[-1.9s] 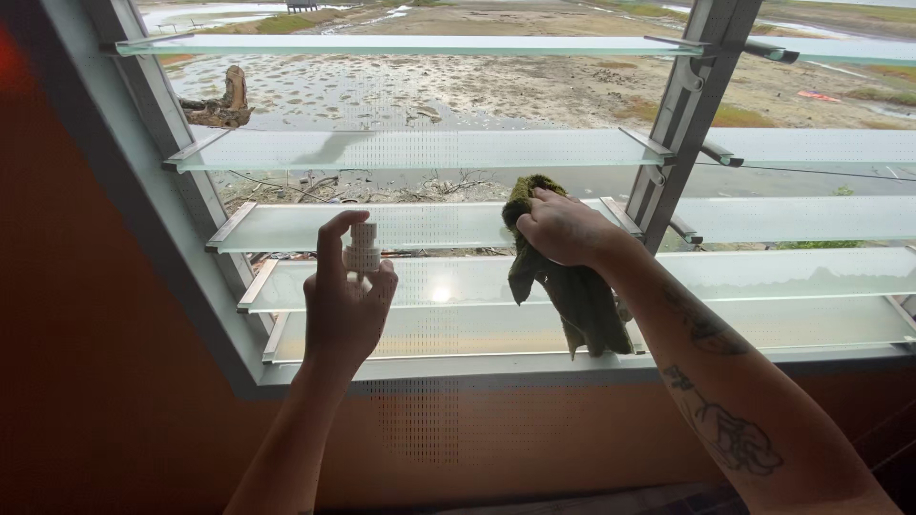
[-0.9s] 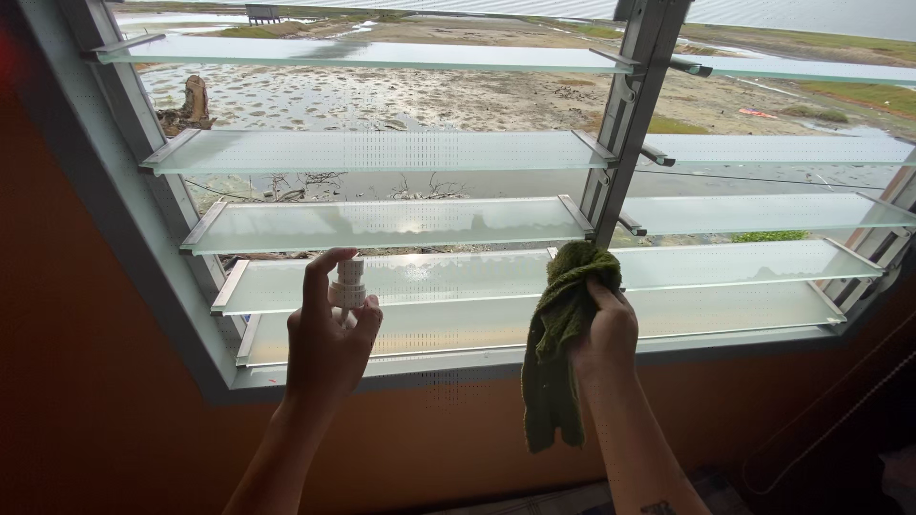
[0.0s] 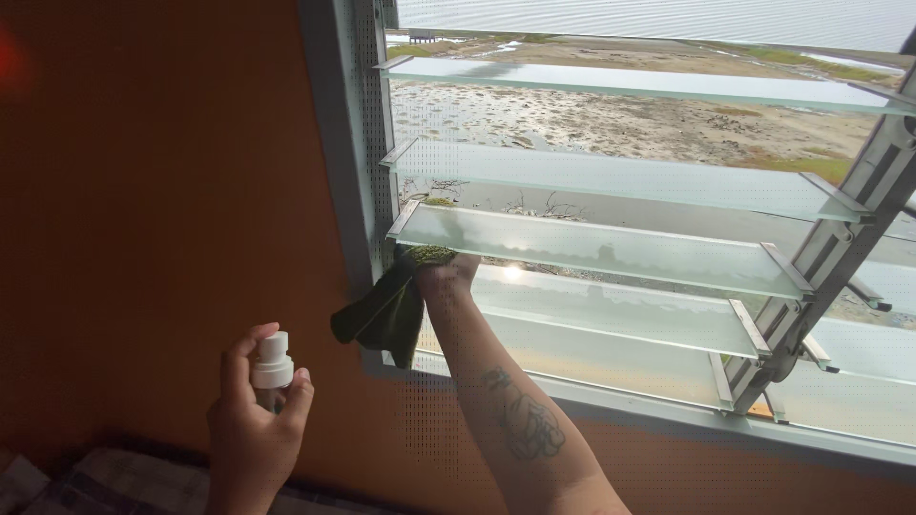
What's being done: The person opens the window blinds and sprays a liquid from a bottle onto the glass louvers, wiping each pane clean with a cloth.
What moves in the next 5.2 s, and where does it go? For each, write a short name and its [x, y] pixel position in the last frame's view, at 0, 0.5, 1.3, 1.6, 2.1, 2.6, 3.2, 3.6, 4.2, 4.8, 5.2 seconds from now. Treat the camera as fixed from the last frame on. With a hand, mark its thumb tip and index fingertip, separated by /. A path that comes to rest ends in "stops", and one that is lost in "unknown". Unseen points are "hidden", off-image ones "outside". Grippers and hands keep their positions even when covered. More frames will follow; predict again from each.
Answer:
small clear spray bottle with white pump: [270, 381] [345, 339] [375, 345] [480, 332] [534, 339] [533, 354] [415, 386] [306, 417] [346, 386] [398, 364] [509, 351]
olive green cloth: [389, 305] [429, 307] [435, 338] [601, 373] [689, 358] [697, 412] [578, 345] [388, 337] [427, 368] [460, 375] [641, 397]
left hand: [307, 371]/[276, 327] [371, 337]/[347, 294] [400, 341]/[377, 300] [501, 332]/[486, 286] [556, 345]/[545, 297] [554, 356]/[543, 309] [437, 387]/[420, 343] [336, 412]/[313, 368] [370, 384]/[352, 343] [418, 364]/[402, 326] [527, 355]/[520, 315]
right hand: [464, 218]/[448, 208] [474, 249]/[448, 238] [423, 278]/[436, 262] [587, 301]/[600, 292] [701, 342]/[703, 325] [759, 382]/[728, 359] [612, 318]/[593, 295] [451, 279]/[441, 264] [448, 304]/[438, 296] [472, 331]/[483, 324] [640, 345]/[647, 344]

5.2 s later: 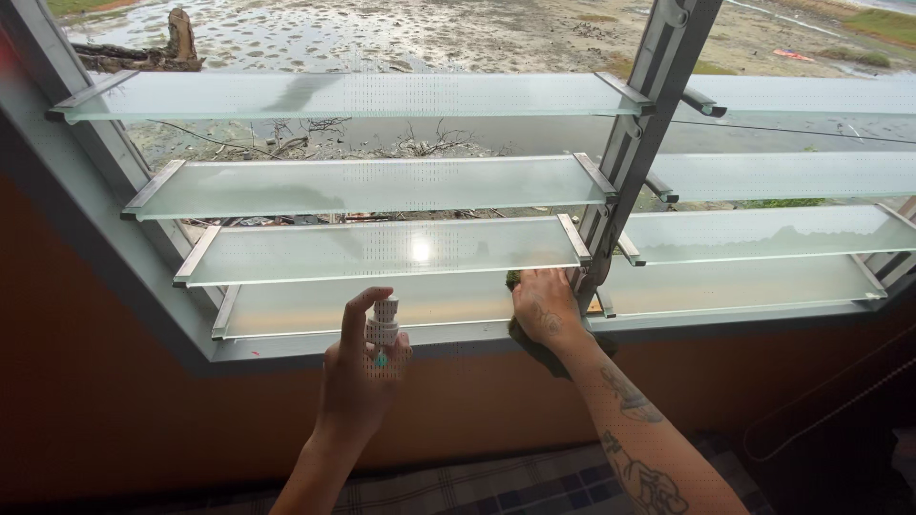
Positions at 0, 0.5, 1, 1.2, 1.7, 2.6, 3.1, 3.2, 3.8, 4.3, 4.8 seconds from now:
small clear spray bottle with white pump: [381, 340] [393, 367] [264, 472] outside [218, 467] [424, 377] [602, 358] [655, 338] [859, 221] outside outside
olive green cloth: [530, 336] [542, 348] [347, 375] [252, 409] [325, 398] [577, 389] [707, 340] [742, 352] [887, 341] outside outside
left hand: [404, 338]/[385, 295] [417, 367]/[399, 319] [300, 454]/[265, 407] [227, 498]/[182, 453] [253, 458]/[216, 411] [448, 378]/[431, 330] [619, 357]/[602, 314] [672, 339]/[657, 293] [877, 233]/[890, 167] outside outside
right hand: [521, 287]/[527, 282] [554, 354]/[545, 331] [377, 394]/[355, 360] [271, 418]/[252, 374] [360, 430]/[326, 367] [589, 374]/[579, 348] [723, 347]/[706, 324] [752, 345]/[735, 322] [906, 335]/[905, 315] outside outside

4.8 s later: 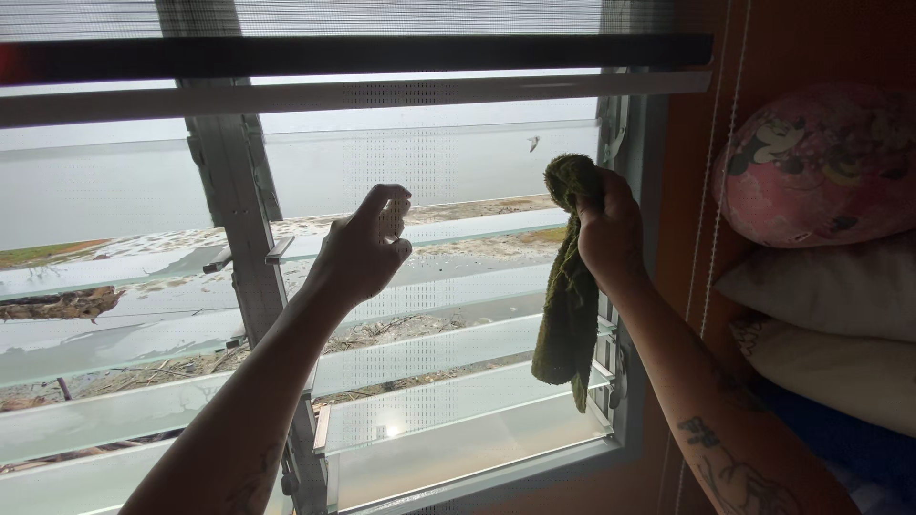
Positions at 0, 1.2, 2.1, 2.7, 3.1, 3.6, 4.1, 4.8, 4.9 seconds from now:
small clear spray bottle with white pump: [389, 225] [441, 301] [348, 409] [415, 442] [335, 495] [484, 475] [507, 457] [418, 365] [403, 372]
olive green cloth: [570, 279] [581, 330] [560, 363] [586, 383] [546, 376] [582, 394] [628, 381] [580, 335] [594, 324]
left hand: [408, 240]/[400, 190] [442, 310]/[441, 276] [368, 416]/[357, 383] [419, 456]/[416, 421] [349, 501]/[342, 466] [485, 481]/[483, 443] [511, 463]/[510, 430] [434, 365]/[416, 323] [422, 373]/[405, 330]
right hand: [584, 192]/[581, 171] [600, 245]/[594, 225] [566, 296]/[560, 279] [587, 315]/[581, 299] [557, 313]/[551, 296] [592, 329]/[586, 311] [645, 319]/[645, 300] [564, 225]/[578, 238] [564, 226]/[581, 234]

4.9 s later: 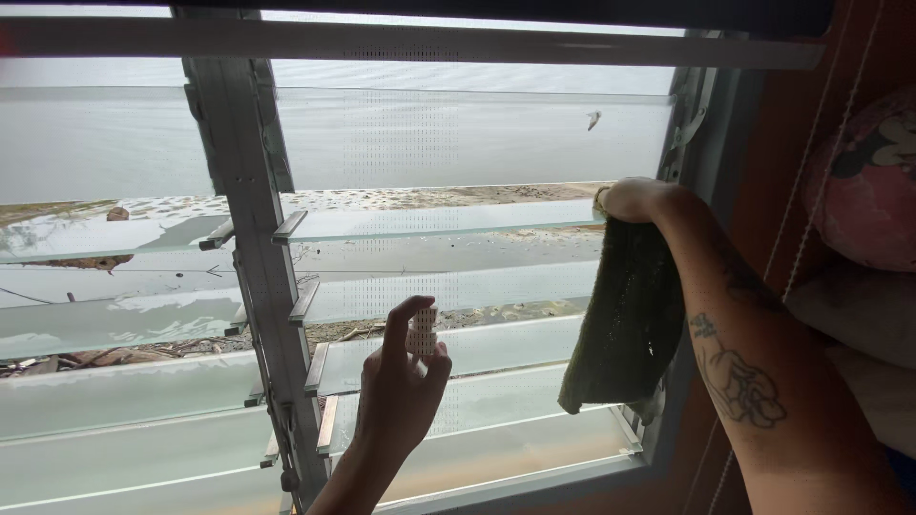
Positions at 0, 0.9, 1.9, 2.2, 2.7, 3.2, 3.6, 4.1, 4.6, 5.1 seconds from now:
small clear spray bottle with white pump: [419, 345] [288, 308] [280, 326] [282, 336] [288, 339] [267, 354] [328, 274] [280, 260] [158, 336] [332, 339]
olive green cloth: [625, 308] [390, 320] [353, 304] [409, 312] [387, 332] [344, 383] [372, 367] [387, 325] [301, 241] [548, 233]
left hand: [440, 348]/[424, 299] [317, 310]/[287, 260] [310, 328]/[279, 277] [308, 336]/[283, 286] [320, 339]/[288, 289] [297, 348]/[258, 307] [360, 279]/[322, 233] [339, 270]/[282, 226] [214, 331]/[171, 273] [356, 346]/[338, 294]
right hand: [606, 196]/[622, 207] [352, 215]/[359, 224] [307, 196]/[328, 210] [416, 196]/[430, 219] [340, 266]/[340, 220] [366, 273]/[376, 267] [439, 303]/[377, 311] [437, 266]/[396, 259] [371, 199]/[341, 174] [615, 198]/[601, 184]

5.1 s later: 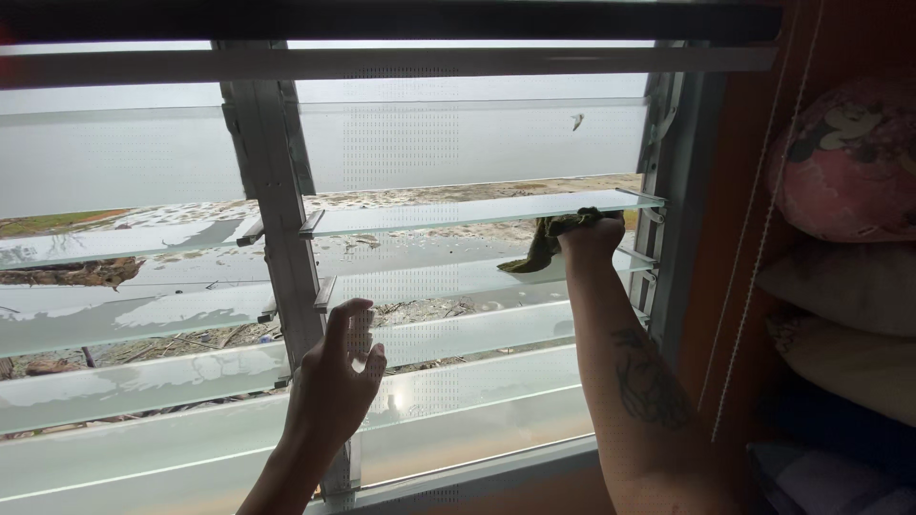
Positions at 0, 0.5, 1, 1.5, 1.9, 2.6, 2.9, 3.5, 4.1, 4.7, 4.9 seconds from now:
small clear spray bottle with white pump: [359, 343] [441, 353] [442, 361] [407, 375] [351, 385] [314, 398] [312, 415] [400, 399] [412, 402] [328, 439] [315, 450]
olive green cloth: [551, 237] [670, 264] [609, 260] [553, 276] [379, 296] [386, 365] [357, 357] [606, 329] [597, 387] [450, 410] [378, 423]
left hand: [381, 348]/[363, 302] [462, 357]/[450, 314] [461, 364]/[451, 321] [429, 376]/[415, 335] [377, 386]/[357, 343] [341, 401]/[319, 356] [342, 411]/[319, 366] [424, 406]/[408, 362] [430, 407]/[414, 365] [351, 439]/[334, 399] [338, 448]/[318, 406]
right hand: [613, 202]/[599, 188] [717, 244]/[689, 230] [581, 269]/[614, 265] [540, 287]/[552, 285] [362, 314]/[364, 302] [393, 388]/[377, 364] [342, 378]/[356, 359] [601, 335]/[612, 330] [601, 392]/[607, 368] [432, 407]/[444, 396] [346, 427]/[359, 402]

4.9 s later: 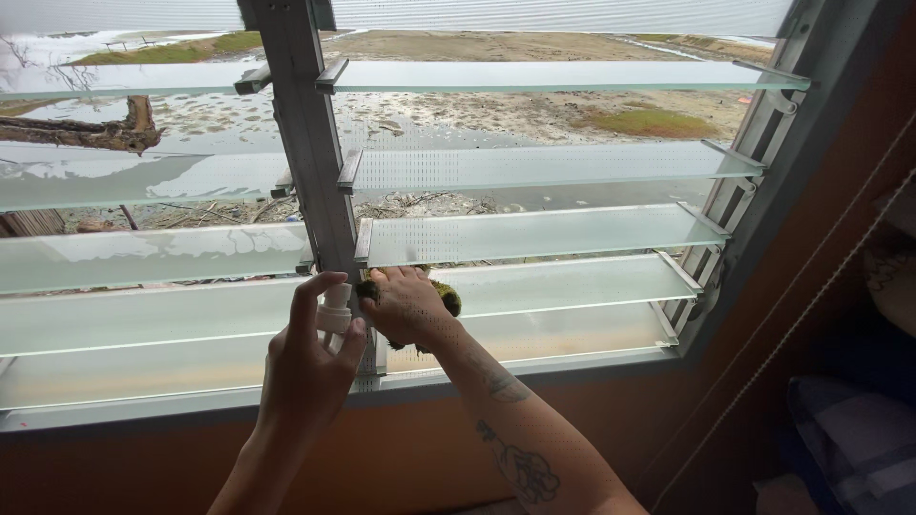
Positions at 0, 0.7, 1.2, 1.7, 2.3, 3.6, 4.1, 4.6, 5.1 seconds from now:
small clear spray bottle with white pump: [334, 323] [338, 321] [360, 330] [424, 335] [446, 344] [315, 398] [299, 404] [329, 396] [321, 385]
olive green cloth: [401, 298] [392, 354] [412, 358] [619, 348] [651, 377] [450, 372] [410, 384] [431, 352] [478, 314]
left hand: [360, 324]/[336, 276] [364, 324]/[343, 279] [387, 331]/[367, 288] [447, 337]/[432, 296] [469, 348]/[456, 304] [344, 398]/[326, 352] [323, 405]/[308, 356] [345, 411]/[340, 349] [347, 389]/[333, 339]
right hand: [367, 298]/[380, 273] [401, 378]/[381, 354] [412, 370]/[413, 333] [616, 332]/[622, 314] [659, 362]/[663, 347] [478, 350]/[456, 319] [439, 358]/[411, 339] [458, 328]/[429, 312] [507, 286]/[491, 270]

